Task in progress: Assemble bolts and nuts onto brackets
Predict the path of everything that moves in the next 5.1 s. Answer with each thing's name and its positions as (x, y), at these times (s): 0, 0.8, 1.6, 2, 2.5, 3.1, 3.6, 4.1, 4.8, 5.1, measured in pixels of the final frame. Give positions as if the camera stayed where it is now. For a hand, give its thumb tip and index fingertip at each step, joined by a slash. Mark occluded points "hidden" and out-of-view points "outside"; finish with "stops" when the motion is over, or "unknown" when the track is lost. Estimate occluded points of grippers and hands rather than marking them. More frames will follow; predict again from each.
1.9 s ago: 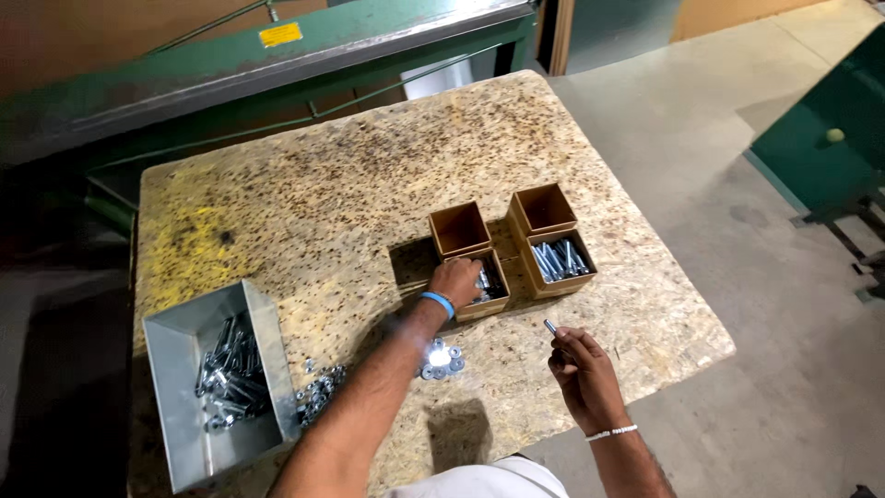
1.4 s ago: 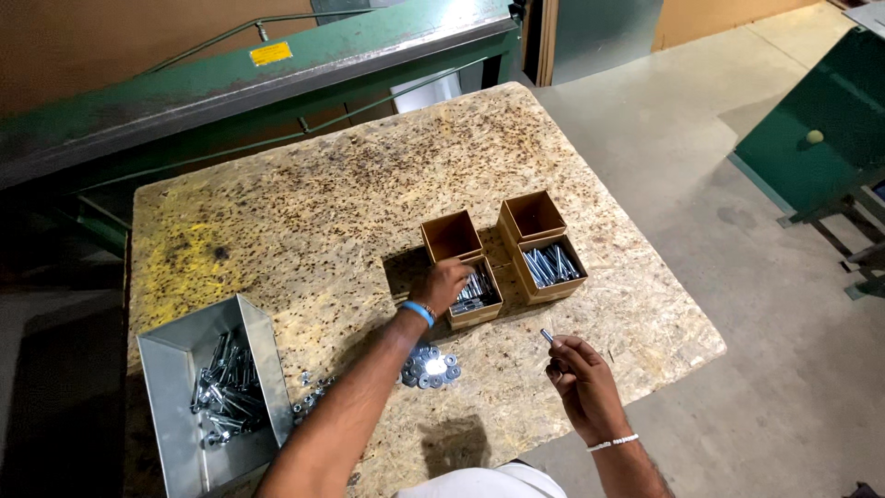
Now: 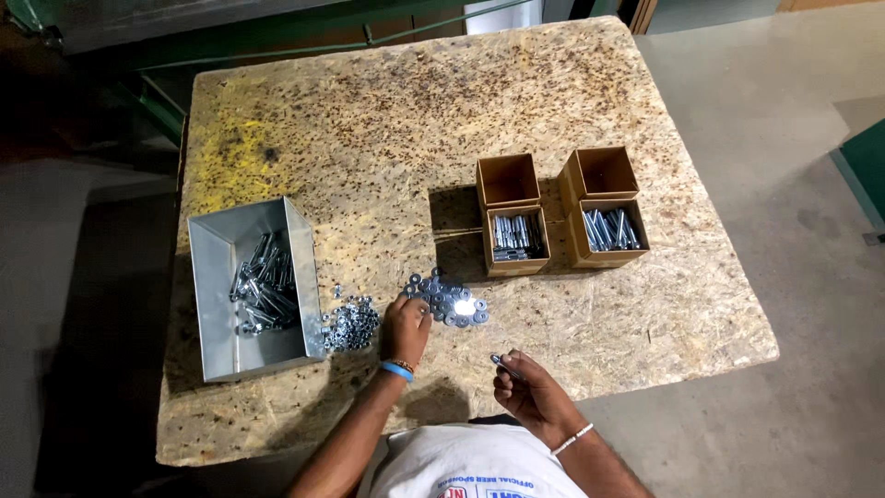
steel bolt: (502, 364) (484, 347) (449, 352) (468, 337) (488, 340) (482, 336) (483, 333) (507, 329) (494, 335) (486, 335)
metal anchor sleeve: (507, 368) (491, 351) (452, 354) (471, 341) (494, 345) (492, 338) (493, 334) (516, 329) (504, 336) (493, 335)
flat steel washer: hidden (456, 327) (456, 328) (456, 328) (479, 332) (461, 332) (457, 332) (478, 327) (471, 334) (457, 334)
small hex nut: hidden hidden hidden hidden hidden (449, 334) (447, 333) (470, 330) (462, 338) (445, 339)
left hand: (431, 315)/(429, 309) (462, 324)/(463, 315) (424, 351)/(431, 321) (392, 311)/(385, 288) (344, 282)/(340, 274) (452, 339)/(456, 323) (452, 339)/(453, 329) (470, 331)/(471, 325) (462, 347)/(466, 330) (447, 345)/(445, 322)
right hand: (503, 359)/(514, 368) (485, 339)/(497, 349) (440, 338)/(441, 342) (463, 328)/(466, 327) (487, 332)/(497, 341) (475, 334)/(479, 340) (468, 338)/(478, 339) (487, 333)/(495, 333) (482, 337)/(486, 340) (468, 337)/(474, 341)

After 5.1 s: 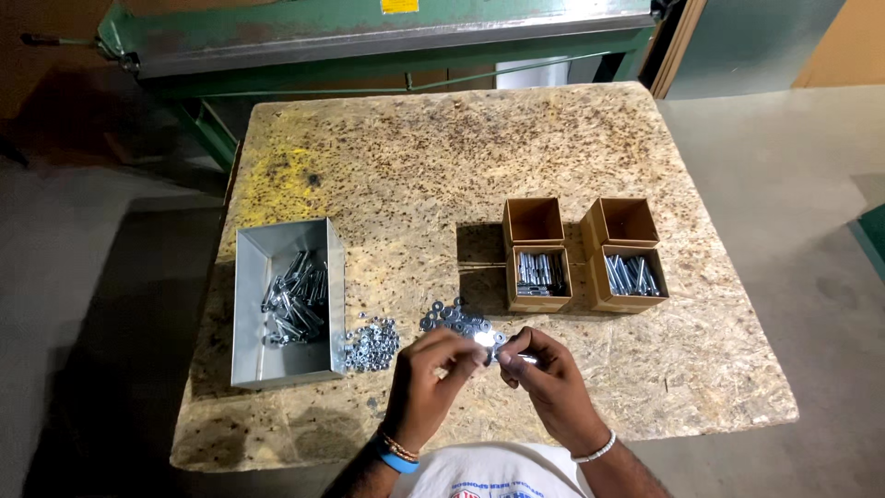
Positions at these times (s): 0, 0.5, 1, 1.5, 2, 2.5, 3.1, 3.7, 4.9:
steel bolt: (519, 357) (503, 357) (472, 365) hidden hidden hidden hidden hidden hidden
metal anchor sleeve: (526, 358) (510, 358) (485, 365) hidden hidden hidden hidden hidden hidden
flat steel washer: (491, 354) (478, 352) (452, 367) hidden hidden hidden hidden hidden hidden
small hex nut: (485, 354) (467, 352) (441, 369) hidden hidden hidden hidden hidden hidden
steel bolt: hidden hidden hidden hidden hidden hidden (668, 259) (590, 325) (543, 381)
metal anchor sleeve: hidden hidden hidden hidden hidden hidden hidden (536, 265) (548, 388)
left hand: (488, 359)/(485, 339) (457, 363)/(467, 352) (440, 370)/(434, 383) (411, 385)/(405, 376) (295, 320)/(285, 325) (425, 298)/(429, 300) (545, 289)/(542, 271) (543, 271)/(549, 261) (491, 337)/(486, 330)
right hand: (502, 358)/(507, 362) (486, 357)/(492, 361) (460, 370)/(468, 373) (430, 372)/(424, 362) (591, 279)/(601, 274) (616, 270)/(616, 269) (667, 267)/(656, 269) (600, 334)/(596, 328) (540, 374)/(546, 383)

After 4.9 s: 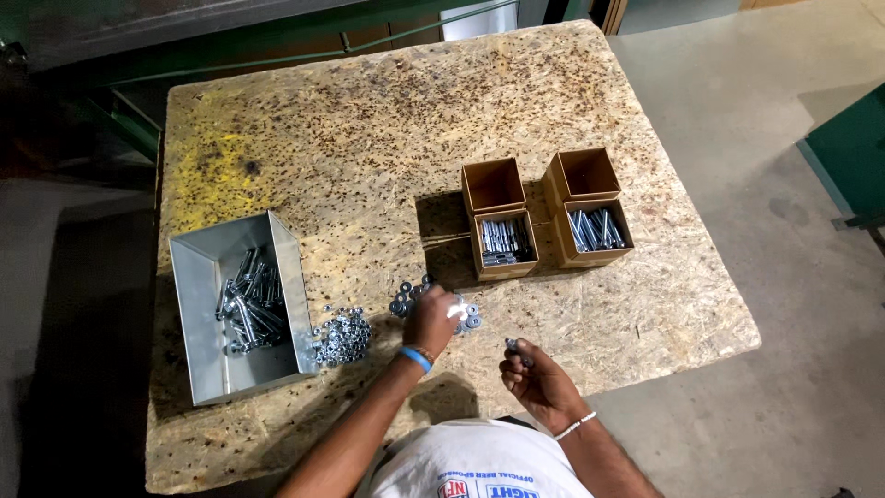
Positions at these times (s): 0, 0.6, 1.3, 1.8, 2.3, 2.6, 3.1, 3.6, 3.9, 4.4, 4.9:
steel bolt: (519, 351) (529, 342) (529, 337) (482, 329) (465, 320) (472, 321) (463, 325) (459, 327) (455, 326) (448, 327) (405, 349)
metal anchor sleeve: (524, 357) (533, 347) (533, 341) (487, 335) (472, 327) (478, 328) (471, 328) (467, 328) (466, 328) (455, 326) (415, 346)
flat steel washer: hidden hidden hidden (468, 321) (456, 310) (462, 312) (445, 325) (438, 327) (435, 326) (425, 329) (396, 349)
small hex nut: hidden hidden hidden hidden hidden hidden (435, 327) (427, 332) (422, 333) (413, 332) (387, 353)
left hand: (463, 312)/(458, 305) (465, 310)/(468, 299) (470, 300)/(474, 301) (464, 325)/(466, 317) (369, 312)/(360, 307) (360, 304)/(357, 305) (436, 333)/(436, 318) (424, 343)/(430, 329) (418, 340)/(424, 326) (401, 342)/(414, 326) (379, 361)/(383, 358)
right hand: (514, 345)/(522, 353) (528, 334)/(530, 342) (527, 330)/(532, 337) (480, 323)/(479, 327) (466, 312)/(473, 325) (470, 313)/(476, 318) (457, 325)/(457, 331) (448, 331)/(448, 333) (445, 329)/(445, 331) (436, 330)/(436, 329) (413, 337)/(419, 345)

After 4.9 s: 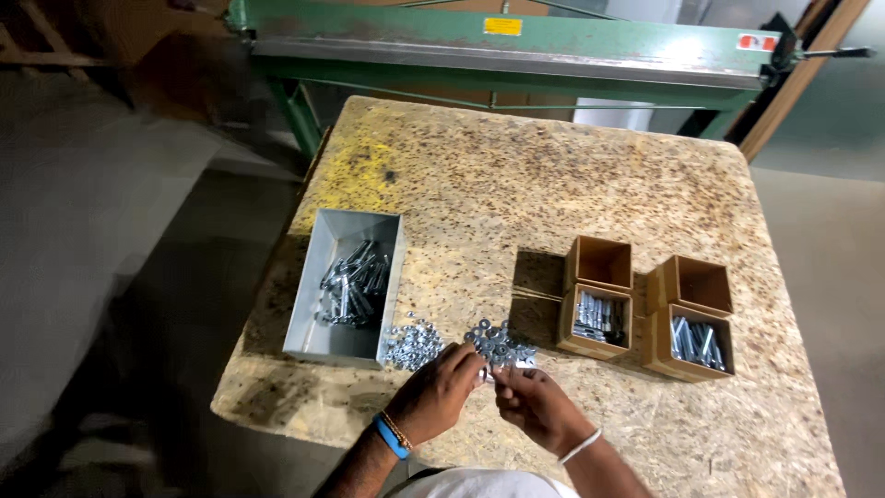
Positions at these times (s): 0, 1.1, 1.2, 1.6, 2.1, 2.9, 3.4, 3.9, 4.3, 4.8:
steel bolt: hidden hidden hidden hidden hidden (694, 379) (648, 383) (598, 388) (556, 392) (537, 389)
metal anchor sleeve: hidden hidden hidden hidden hidden hidden hidden (550, 333) (520, 365) (513, 362)
left hand: (471, 377)/(477, 375) (363, 304)/(357, 310) (373, 300)/(371, 307) (453, 309)/(452, 313) (488, 344)/(484, 346) (603, 338)/(601, 329) (609, 334)/(610, 330) (546, 321)/(543, 319) (511, 356)/(512, 346) (499, 352)/(499, 345)
right hand: (500, 369)/(503, 379) (667, 335)/(670, 330) (677, 337)/(675, 337) (671, 325)/(678, 328) (676, 335)/(690, 329) (693, 389)/(666, 396) unknown

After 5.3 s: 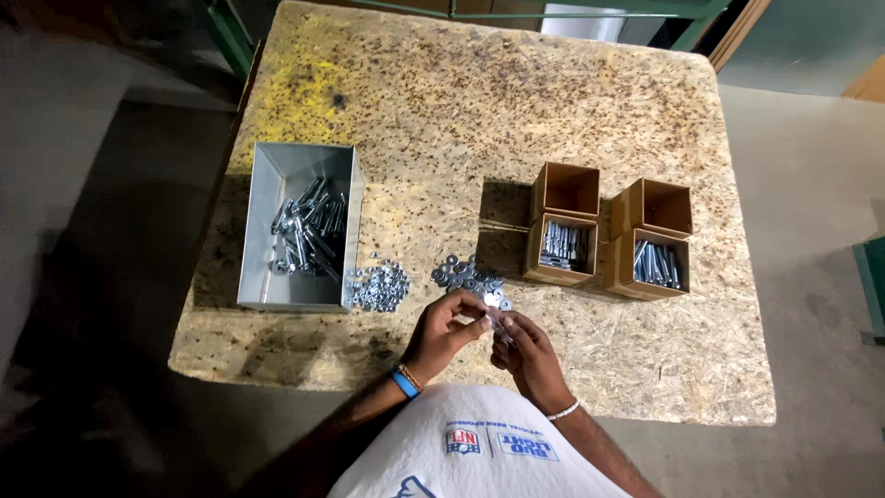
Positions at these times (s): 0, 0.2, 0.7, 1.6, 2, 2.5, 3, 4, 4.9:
steel bolt: (502, 328) (493, 323) (516, 320) (506, 294) (527, 270) (499, 282) (486, 290) (495, 306) (500, 307)
metal anchor sleeve: (498, 324) (490, 321) (519, 323) (509, 297) (532, 274) (507, 285) (493, 292) (500, 313) (508, 308)
flat steel washer: hidden hidden hidden (445, 279) (432, 237) (481, 275) (478, 288) (486, 299) (482, 303)
left hand: (489, 320)/(482, 312) (486, 322)/(484, 311) (452, 305)/(454, 289) (445, 283)/(443, 276) (437, 245)/(439, 234) (482, 279)/(476, 263) (483, 299)/(476, 283) (389, 282)/(392, 280) (480, 306)/(477, 294)
right hand: (507, 322)/(492, 319) (499, 324)/(490, 321) (515, 319)/(516, 324) (511, 289)/(515, 294) (518, 269)/(524, 267) (494, 284)/(495, 276) (487, 293)/(482, 287) (497, 304)/(495, 304) (486, 308)/(489, 304)

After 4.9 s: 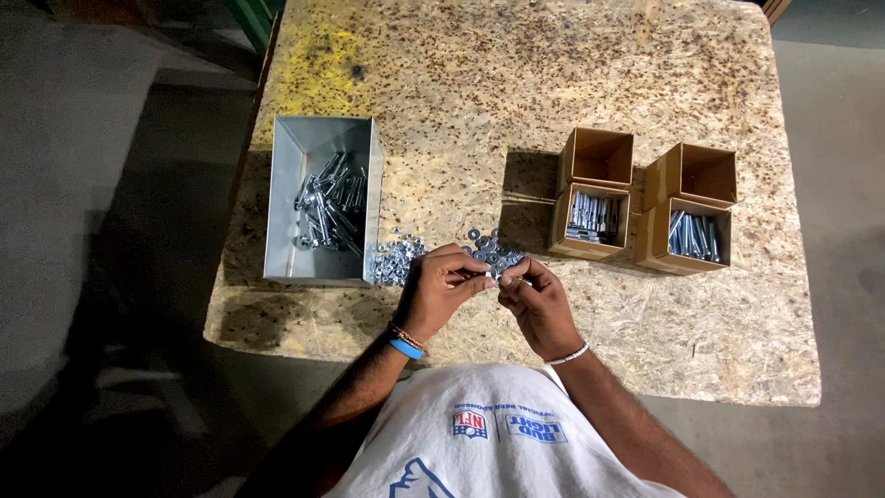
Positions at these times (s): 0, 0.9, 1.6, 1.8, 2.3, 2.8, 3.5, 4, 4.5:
steel bolt: (514, 279) (516, 273) (515, 279) (519, 284) (529, 288) (533, 289) (509, 277) (496, 279) (490, 275)
metal anchor sleeve: (523, 281) (524, 275) (524, 281) (527, 286) (537, 291) (541, 291) (516, 278) (501, 282) (496, 277)
flat steel washer: (496, 275) (498, 272) (497, 276) (499, 281) (508, 282) (512, 285) (496, 274) (483, 275) (479, 271)
left hand: (493, 278)/(490, 266) (493, 271)/(496, 264) (491, 281)/(497, 276) (493, 282)/(491, 268) (496, 290)/(507, 281) (495, 284)/(502, 279) (490, 272)/(494, 271) (480, 273)/(484, 271) (468, 262)/(469, 269)
right hand: (500, 281)/(504, 277) (502, 273)/(505, 271) (503, 281)/(504, 279) (506, 285)/(508, 284) (514, 290)/(518, 289) (518, 287)/(524, 287) (504, 274)/(507, 278) (499, 277)/(497, 288) (489, 271)/(487, 274)

